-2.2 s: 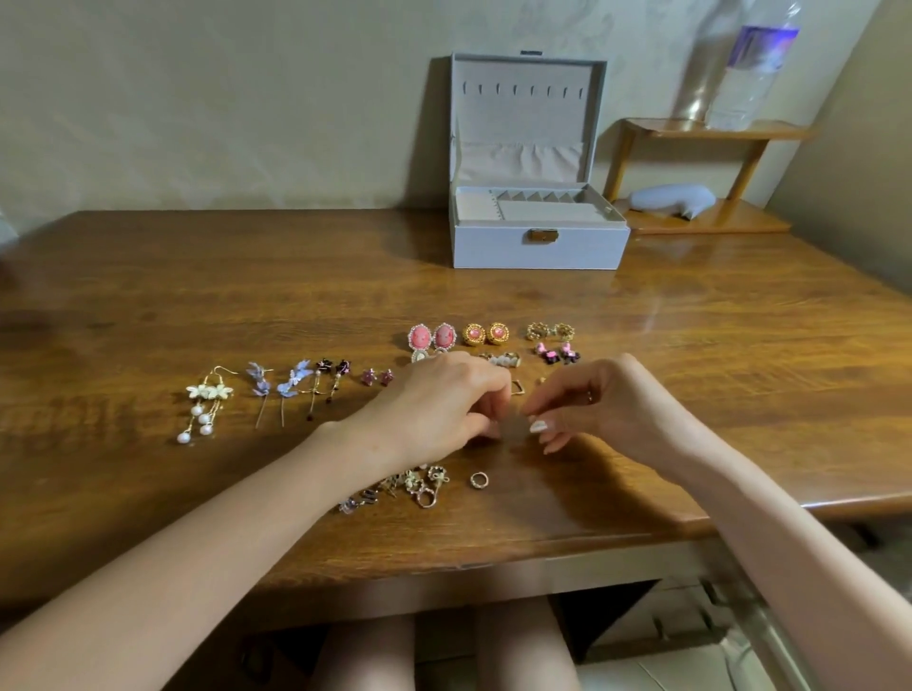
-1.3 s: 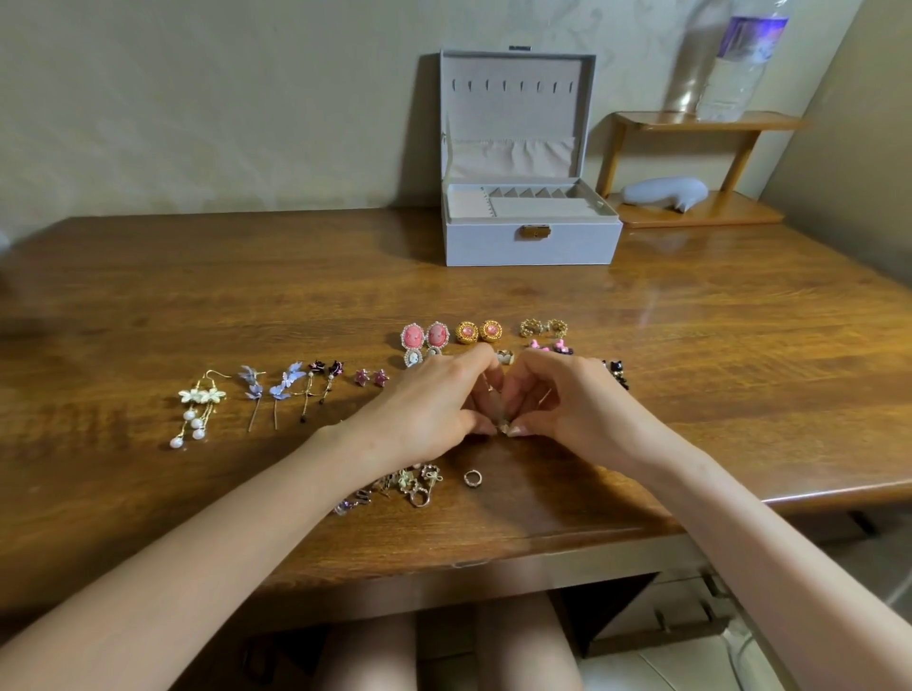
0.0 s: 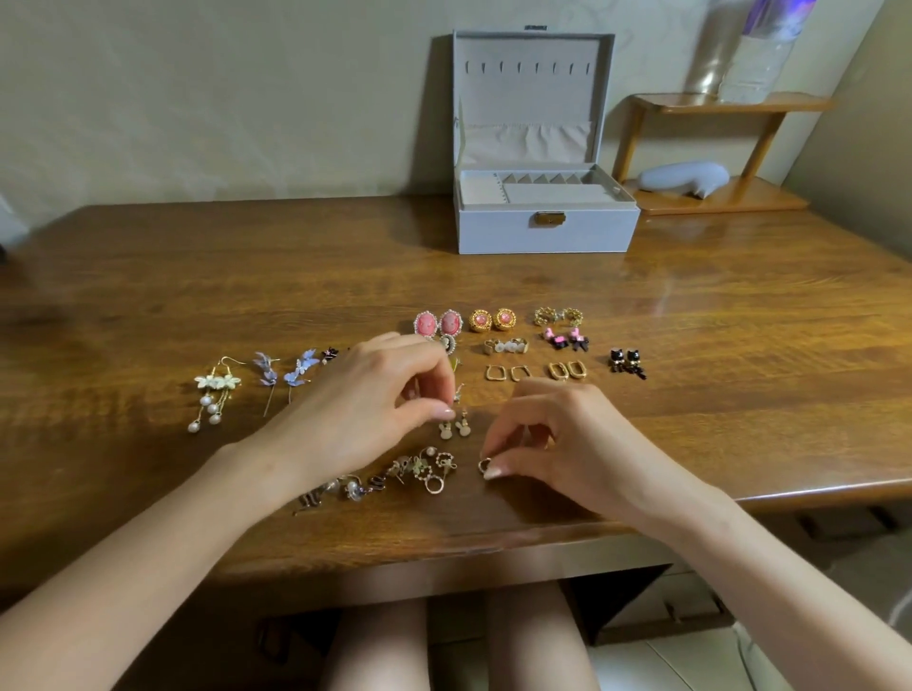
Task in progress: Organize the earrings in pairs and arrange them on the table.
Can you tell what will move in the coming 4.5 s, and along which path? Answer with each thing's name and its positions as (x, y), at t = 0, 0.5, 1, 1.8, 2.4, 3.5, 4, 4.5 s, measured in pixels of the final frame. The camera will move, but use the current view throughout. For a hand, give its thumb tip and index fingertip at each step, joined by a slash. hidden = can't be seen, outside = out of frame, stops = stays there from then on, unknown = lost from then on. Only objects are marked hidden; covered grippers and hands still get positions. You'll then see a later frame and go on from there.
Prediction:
silver hoop earring: (486, 466) (475, 466) (479, 455) (484, 452) (570, 418) (583, 410) stops
silver hoop earring: (433, 484) (435, 486) (430, 485) (423, 538) hidden (568, 410) stops
left hand: (459, 412)/(452, 408) (443, 508)/(437, 484) (431, 493)/(422, 491) (426, 530)/(410, 533) (537, 432)/(533, 425) (565, 414)/(562, 395) (426, 422)/(429, 401) (424, 485)/(427, 460)
right hand: (481, 474)/(480, 455) (470, 469)/(468, 458) (478, 457)/(477, 453) (486, 454)/(484, 451) (570, 426)/(573, 425) (587, 413)/(584, 405) (535, 415)/(531, 397) (438, 479)/(445, 457)

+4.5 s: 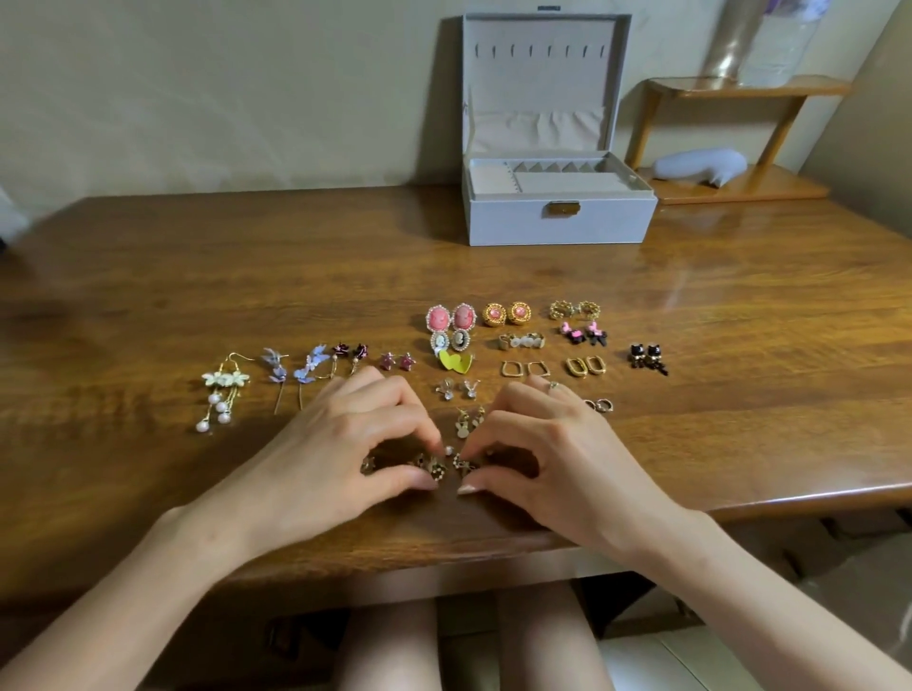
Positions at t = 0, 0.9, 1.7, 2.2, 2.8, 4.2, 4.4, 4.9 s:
pearl heart earring with bow: (463, 464) (475, 471) (476, 469) (480, 474) (407, 375) (409, 391) stops
pearl heart earring with bow: (435, 470) (404, 459) (402, 455) (403, 424) (371, 371) (378, 393) (383, 393) (391, 389)
left hand: (443, 486)/(445, 461) (414, 464)/(404, 457) (411, 464)/(398, 450) (413, 429)/(403, 423) (371, 366)/(374, 357) (379, 378)/(382, 368) (390, 385)/(390, 378) (353, 396)/(355, 391)
right hand: (457, 480)/(462, 457) (469, 480)/(473, 468) (473, 475)/(478, 459) (470, 464)/(472, 458) (401, 375)/(408, 366) (416, 367)/(398, 365) (403, 379)/(398, 368) (392, 421)/(389, 408)

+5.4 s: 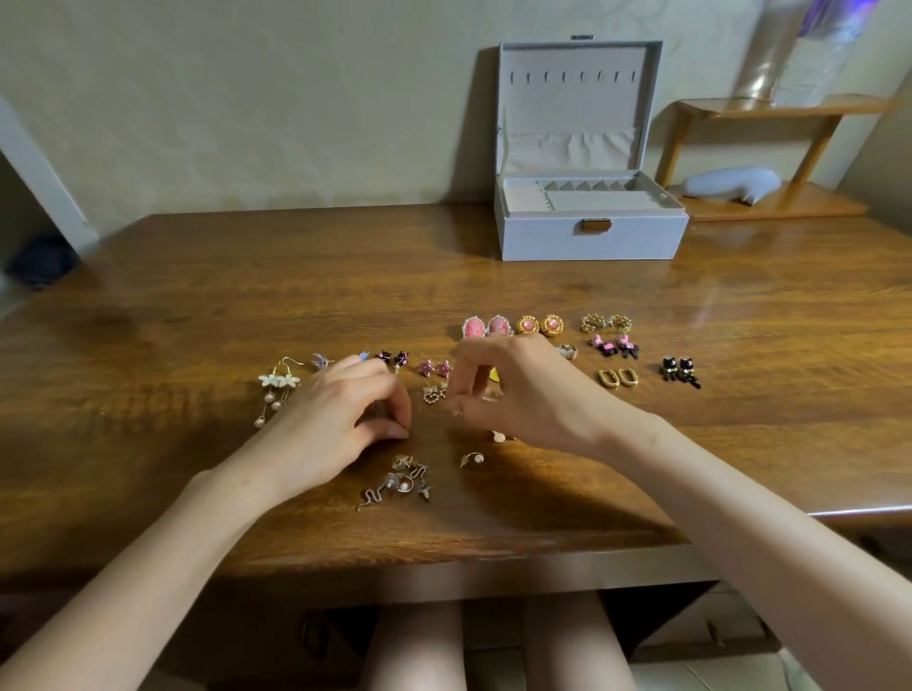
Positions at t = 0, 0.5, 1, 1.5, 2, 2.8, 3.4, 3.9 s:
white and gold flower stud earring: (449, 409) (479, 405) (481, 423) (483, 426) (491, 411) (625, 394) (698, 413) (693, 411)
white and gold flower stud earring: (402, 463) (402, 463) (403, 464) (394, 450) (411, 415) (545, 392) (672, 408) (668, 405)
left hand: (405, 431)/(407, 428) (401, 419)/(405, 414) (403, 460)/(401, 465) (390, 449)/(391, 448) (404, 416)/(404, 408) (548, 396)/(542, 382) (678, 401)/(683, 394) (682, 386)/(688, 379)
right hand: (452, 401)/(457, 401) (482, 405)/(481, 404) (480, 426)/(481, 411) (480, 426)/(480, 415) (491, 414)/(487, 403) (624, 400)/(625, 386) (701, 417)/(704, 408) (711, 398)/(693, 389)

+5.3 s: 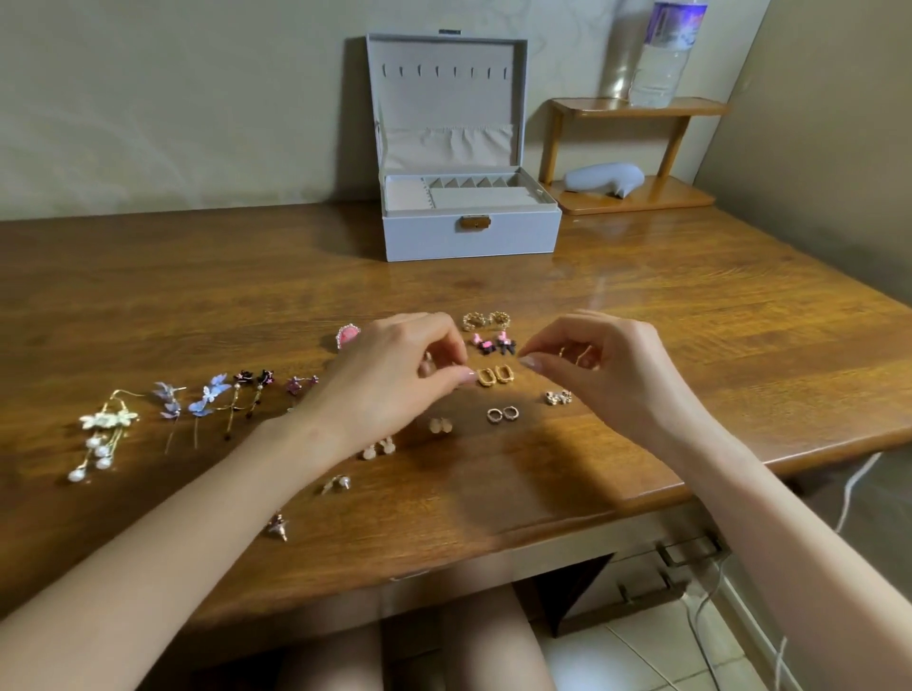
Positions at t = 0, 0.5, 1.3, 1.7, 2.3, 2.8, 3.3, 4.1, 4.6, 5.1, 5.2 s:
curved gold earring with pearl: (339, 483) (339, 483) (320, 501) (322, 498) (395, 469) (403, 470) (398, 471) hidden hidden (399, 474) (399, 474)
curved gold earring with pearl: (255, 523) (255, 523) (236, 521) (249, 517) (267, 496) (366, 486) stops
tiny star stud earring: (270, 454) (270, 454) (270, 454) (270, 454) (270, 454) (270, 454) (270, 454) (270, 454) (272, 458) (364, 410) (402, 410)
tiny star stud earring: hidden hidden hidden hidden hidden hidden hidden (275, 490) (275, 490) (297, 476) (319, 459)
left hand: (480, 372)/(469, 361) (276, 441)/(281, 424) (234, 539)/(244, 515) (246, 530)/(245, 521) (267, 509)/(252, 497) (368, 496)/(357, 477) (381, 507)/(369, 476) (245, 462)/(239, 451) (263, 479)/(242, 477) (312, 479)/(303, 470) (327, 465)/(316, 458)
right hand: (524, 362)/(522, 358) (351, 472)/(340, 459) (317, 505)/(313, 501) (324, 496)/(321, 494) (376, 489)/(370, 456) (407, 497)/(385, 453) (396, 484)/(390, 464) (301, 456)/(294, 445) (268, 449)/(261, 442) (365, 416)/(365, 407) (401, 415)/(400, 407)

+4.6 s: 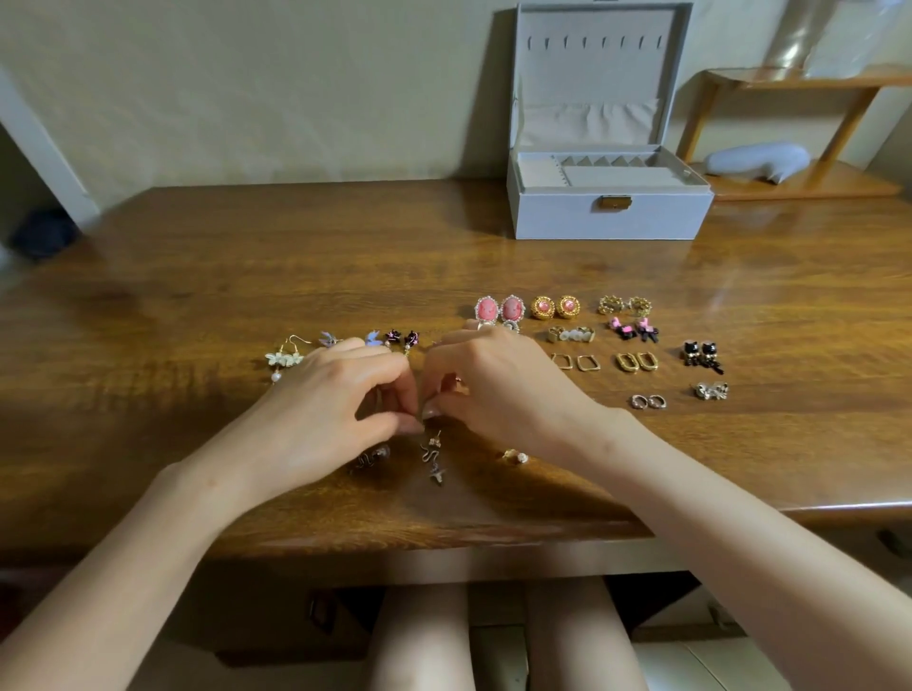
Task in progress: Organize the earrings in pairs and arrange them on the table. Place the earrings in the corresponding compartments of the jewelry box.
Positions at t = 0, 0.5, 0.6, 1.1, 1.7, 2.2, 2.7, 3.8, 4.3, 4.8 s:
tiny star stud earring: (426, 413) (523, 379) (561, 383) (615, 445) (607, 447) stops
tiny star stud earring: (433, 442) (453, 432) (477, 419) (604, 449) (586, 450) stops
silver snake earring: (372, 457) (372, 457) (372, 457) (372, 457) (372, 457) (369, 458) (394, 456) (427, 435) (431, 425) (431, 425)
silver snake earring: (433, 463) (433, 463) (433, 463) (433, 463) (433, 463) (433, 471) (433, 452) (450, 429) (452, 419) (452, 419)
left hand: (425, 430)/(413, 425) (466, 437)/(459, 427) (486, 425)/(476, 417) (612, 447)/(600, 429) (509, 401)/(502, 375) (390, 450)/(383, 436) (405, 465)/(385, 450) (441, 424)/(442, 406) (435, 383)/(438, 370) (509, 229)/(512, 211)
right hand: (424, 404)/(417, 397) (523, 384)/(525, 376) (557, 388)/(559, 380) (603, 451)/(598, 441) (567, 418)/(561, 403) (428, 486)/(424, 460) (428, 457)/(426, 440) (462, 410)/(444, 388) (477, 380)/(449, 361) (575, 236)/(567, 222)

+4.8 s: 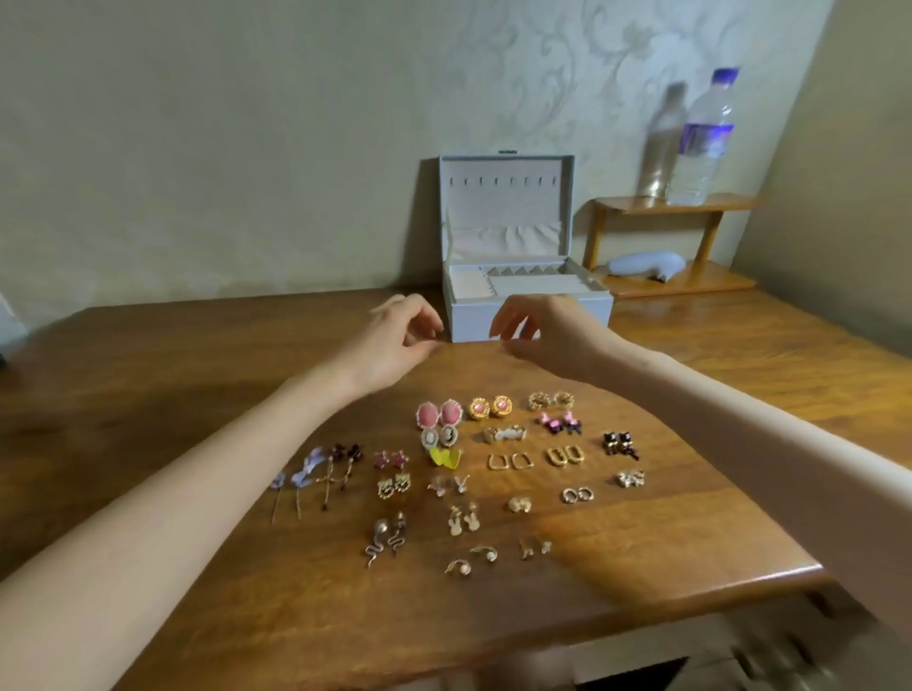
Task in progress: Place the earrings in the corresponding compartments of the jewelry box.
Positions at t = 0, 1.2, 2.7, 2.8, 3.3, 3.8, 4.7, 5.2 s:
open pale grey jewelry box: (517, 266) (513, 262) (481, 299) stops
pink oval earring: (428, 415) (428, 415) (428, 411) (428, 410) (426, 288) (434, 294) (453, 305) (447, 304)
pink oval earring: (452, 412) (452, 412) (450, 408) (451, 406) (455, 289) (457, 310) hidden hidden
left hand: (441, 343)/(443, 327) (466, 310)/(463, 296) (436, 400)/(438, 380) (433, 400)/(436, 382) (431, 289)/(430, 281) (436, 294)/(438, 284) (445, 298)/(457, 292) (433, 302)/(454, 300)
right hand: (499, 346)/(491, 334) (564, 295)/(555, 291) (450, 398)/(428, 387) (452, 396)/(427, 382) (456, 293)/(461, 286) (451, 305)/(461, 300) (452, 310)/(464, 295) (457, 314)/(460, 307)

